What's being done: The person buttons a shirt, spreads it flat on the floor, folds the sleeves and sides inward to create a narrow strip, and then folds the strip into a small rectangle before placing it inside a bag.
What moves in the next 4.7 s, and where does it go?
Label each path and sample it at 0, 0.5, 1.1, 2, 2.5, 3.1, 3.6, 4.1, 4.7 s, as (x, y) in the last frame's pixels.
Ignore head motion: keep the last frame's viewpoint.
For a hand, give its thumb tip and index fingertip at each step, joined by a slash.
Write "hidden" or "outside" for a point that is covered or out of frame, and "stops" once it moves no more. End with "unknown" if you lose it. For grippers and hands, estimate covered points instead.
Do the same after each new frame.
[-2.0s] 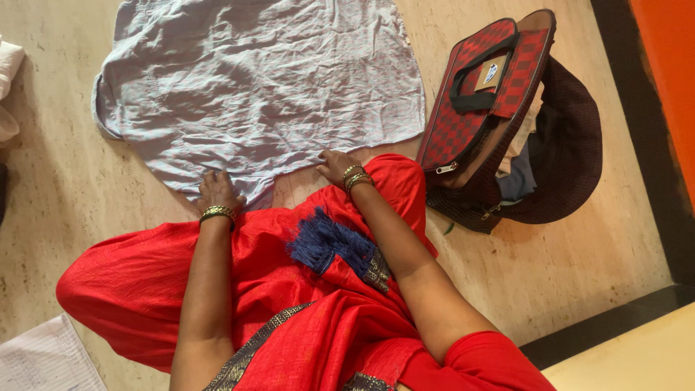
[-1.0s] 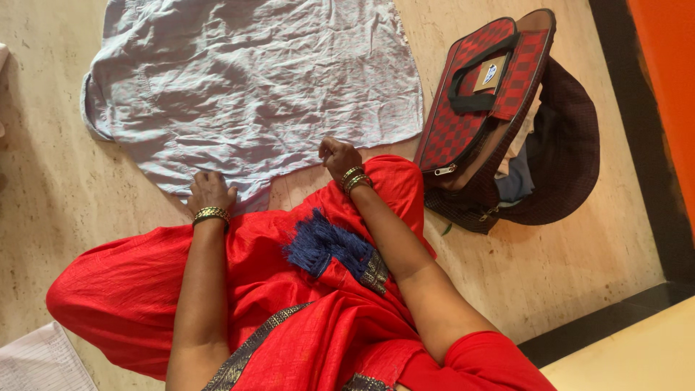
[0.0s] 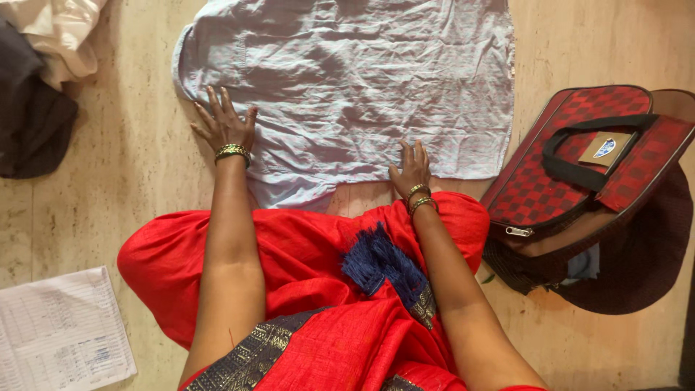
left hand: (253, 107)/(218, 85) (248, 104)/(212, 77) (310, 177)/(305, 144) (312, 173)/(310, 142) stops
right hand: (392, 165)/(403, 139) (366, 159)/(382, 133) (397, 139)/(429, 127) (467, 104)/(494, 94) (394, 86)/(409, 67) (326, 135)/(339, 102) (484, 128)/(513, 127) (325, 154)/(338, 121) (442, 123)/(474, 117)

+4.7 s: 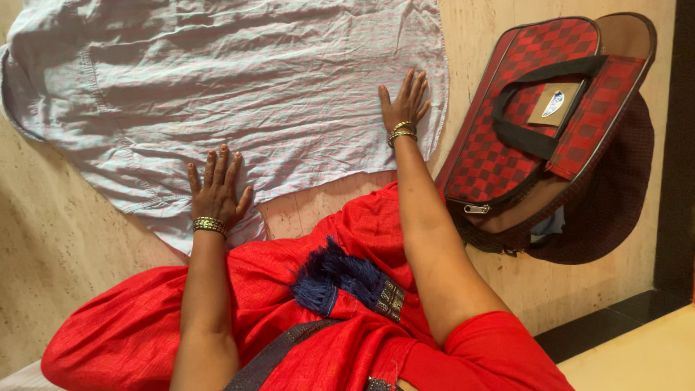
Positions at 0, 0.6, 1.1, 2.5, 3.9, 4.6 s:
light blue shirt: (231, 67) (231, 67) (242, 76) (253, 103) (237, 69) (235, 80)
left hand: (249, 187)/(235, 153) (189, 170)/(142, 148) (187, 216)/(166, 216) (106, 221)/(104, 205) (88, 198)/(69, 181) (153, 144)/(134, 112)
right hand: (381, 86)/(415, 70) (411, 143)/(435, 141) (417, 139)/(433, 127) (438, 126)/(439, 126) (427, 100)/(443, 94) (316, 149)/(327, 123)

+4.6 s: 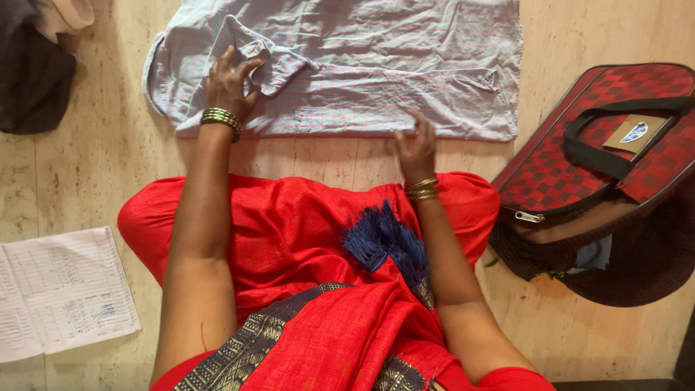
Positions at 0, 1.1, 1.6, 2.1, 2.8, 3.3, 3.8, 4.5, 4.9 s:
light blue shirt: (339, 60) (331, 62) (327, 65) (329, 62) (329, 62) (309, 78) (317, 72) (324, 88) (323, 89)
left hand: (260, 92)/(257, 60) (243, 103)/(230, 102) (271, 111)/(269, 105) (299, 123)/(295, 91) (279, 91)/(268, 70) unknown
right hand: (396, 132)/(413, 112) (355, 157)/(359, 139) (354, 156)/(359, 139) (353, 151)/(357, 137) (382, 127)/(385, 114) (483, 11)/outside (493, 20)/(489, 11) (472, 117)/(483, 101) (469, 122)/(489, 103)

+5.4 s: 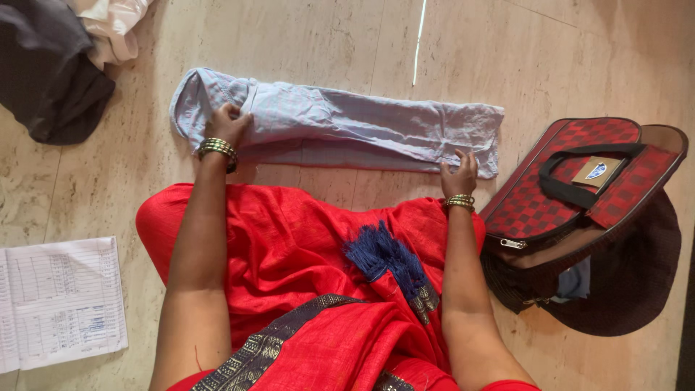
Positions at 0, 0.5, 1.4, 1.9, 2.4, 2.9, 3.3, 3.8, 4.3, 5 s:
light blue shirt: (337, 126) (336, 125) (333, 130) (328, 131) (328, 131) (328, 131) (328, 131) (325, 127) (332, 126) (322, 132)
left hand: (250, 117)/(240, 117) (245, 113)/(232, 113) (228, 106)/(206, 98) (314, 125)/(311, 100) (331, 131)/(327, 102) stops
right hand: (442, 163)/(457, 151) (401, 171)/(410, 155) (400, 173)/(408, 158) (384, 159)/(395, 141) (361, 143)/(363, 124) (412, 114)/(433, 96) (467, 110)/(476, 103) (482, 150)/(482, 153) (487, 143)/(491, 142) (473, 148)/(497, 138)

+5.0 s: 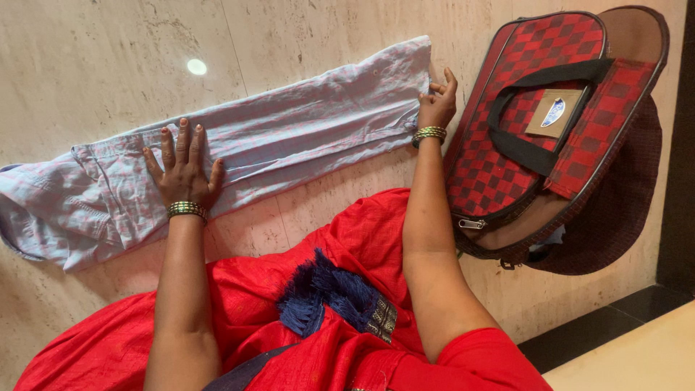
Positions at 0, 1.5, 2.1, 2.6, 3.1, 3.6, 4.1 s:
light blue shirt: (217, 159) (221, 160) (221, 160) (211, 163) (178, 173) stops
left hand: (221, 160)/(199, 129) (221, 161)/(200, 129) (221, 161)/(200, 128) (224, 162)/(200, 130) (278, 141)/(268, 120) (256, 159)/(227, 142) (251, 177)/(247, 169)
right hand: (419, 95)/(448, 70) (274, 144)/(279, 94) (410, 77)/(438, 72) (399, 111)/(411, 100) (337, 142)/(342, 125) (333, 136)/(350, 122) (339, 136)/(350, 114)

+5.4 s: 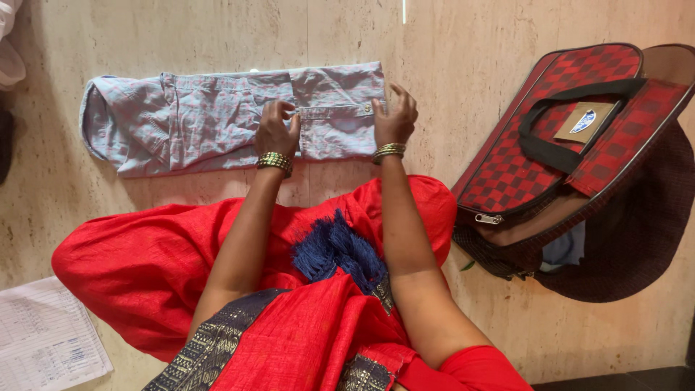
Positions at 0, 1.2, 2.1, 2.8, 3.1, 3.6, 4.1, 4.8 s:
light blue shirt: (237, 119) (271, 135) (289, 120) (287, 127) (286, 125) (277, 131) (280, 124) (252, 127)
left hand: (295, 117)/(288, 110) (213, 131)/(210, 123) (243, 177)/(241, 162) (256, 179)/(249, 165) (254, 181)/(247, 168) (255, 180)/(248, 166) (226, 161)/(223, 155) (189, 118)/(191, 114)
right hand: (372, 102)/(392, 87) (418, 126)/(418, 117) (366, 125)/(373, 110) (361, 125)/(373, 114) (382, 116)/(389, 109) (339, 129)/(352, 104) (423, 127)/(424, 129) (366, 118)/(364, 102)

